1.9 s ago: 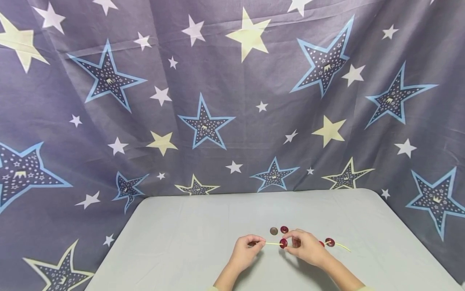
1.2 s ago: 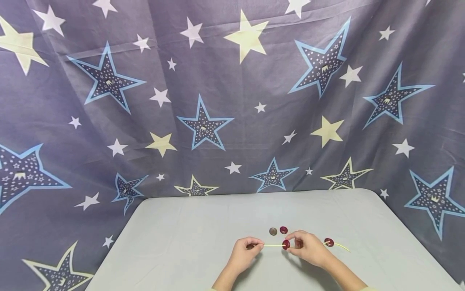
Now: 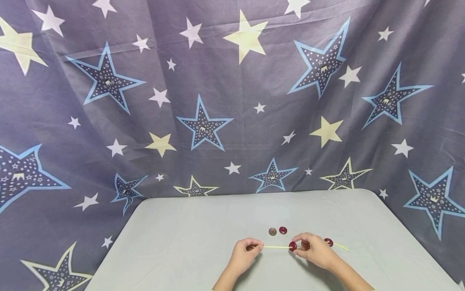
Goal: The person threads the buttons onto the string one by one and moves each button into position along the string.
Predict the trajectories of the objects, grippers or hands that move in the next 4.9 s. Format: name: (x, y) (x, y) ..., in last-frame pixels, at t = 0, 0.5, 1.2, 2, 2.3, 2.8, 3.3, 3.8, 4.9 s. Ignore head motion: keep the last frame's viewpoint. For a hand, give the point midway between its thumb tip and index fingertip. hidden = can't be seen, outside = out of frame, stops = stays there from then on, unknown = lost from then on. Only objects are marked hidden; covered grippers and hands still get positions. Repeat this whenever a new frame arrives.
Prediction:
yellow string: (281, 247) (284, 248) (286, 248) (289, 248) (289, 248) (289, 248) (290, 249) (283, 247) (274, 240)
dark red button: (293, 247) (297, 247) (300, 246) (304, 247) (304, 247) (304, 247) (303, 247) hidden hidden
left hand: (258, 244) (258, 244) (257, 244) (257, 245) (258, 244) (259, 244) (260, 244) (261, 241) (267, 238)
right hand: (287, 246) (291, 246) (295, 246) (299, 247) (300, 247) (300, 246) (296, 241) (283, 240) (268, 241)

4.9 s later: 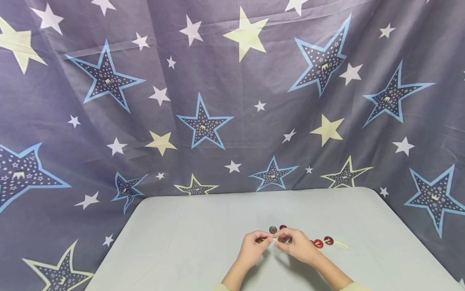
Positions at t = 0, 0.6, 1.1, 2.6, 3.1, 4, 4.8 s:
left hand: (267, 236) (268, 237) (268, 237) (268, 229) (269, 229) (266, 227) (264, 226)
right hand: (269, 240) (269, 239) (272, 240) (278, 238) stops

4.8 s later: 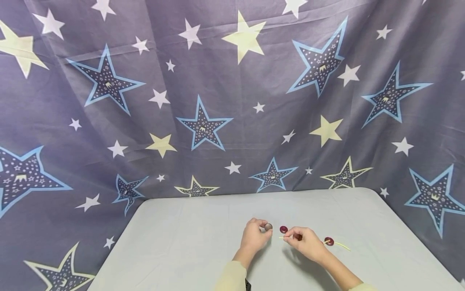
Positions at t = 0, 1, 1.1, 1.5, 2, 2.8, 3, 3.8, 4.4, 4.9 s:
brown button: (268, 227) (263, 233) (263, 234) (261, 235) (259, 236) (263, 237) (265, 239) (269, 240) stops
left hand: (264, 227) (259, 233) (259, 234) (258, 234) (256, 235) (260, 236) (261, 236) (263, 236) stops

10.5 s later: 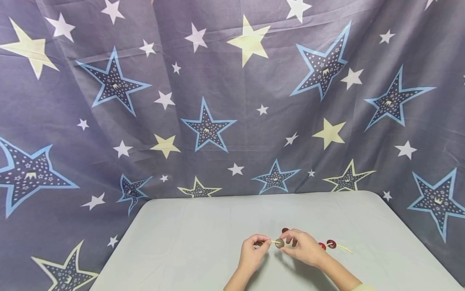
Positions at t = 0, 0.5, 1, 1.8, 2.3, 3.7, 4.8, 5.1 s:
yellow string: (275, 241) (276, 241) (277, 242) (281, 243) (284, 244) (287, 246) stops
brown button: (280, 243) (283, 244) (286, 244) (290, 245) (295, 246) (300, 250) stops
right hand: (275, 243) (278, 243) (281, 243) (286, 245) (289, 246) (294, 249) (294, 252) (292, 248)

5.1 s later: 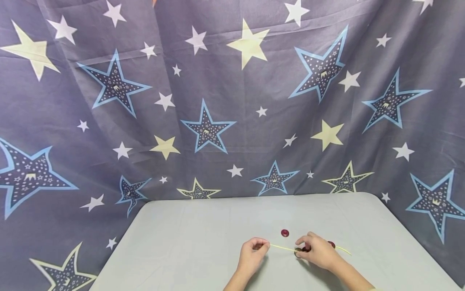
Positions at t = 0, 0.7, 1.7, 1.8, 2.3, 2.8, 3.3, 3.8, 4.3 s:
yellow string: (286, 249) (281, 245) (279, 243) (279, 243) (279, 242) (280, 244) (285, 243) stops
left hand: (264, 243) (267, 241) (272, 240) (272, 241) (271, 241) (272, 242) (273, 236) (277, 232) (279, 233)
right hand: (291, 249) (281, 243) (275, 243) (275, 244) (275, 244) (277, 245) (282, 245) stops

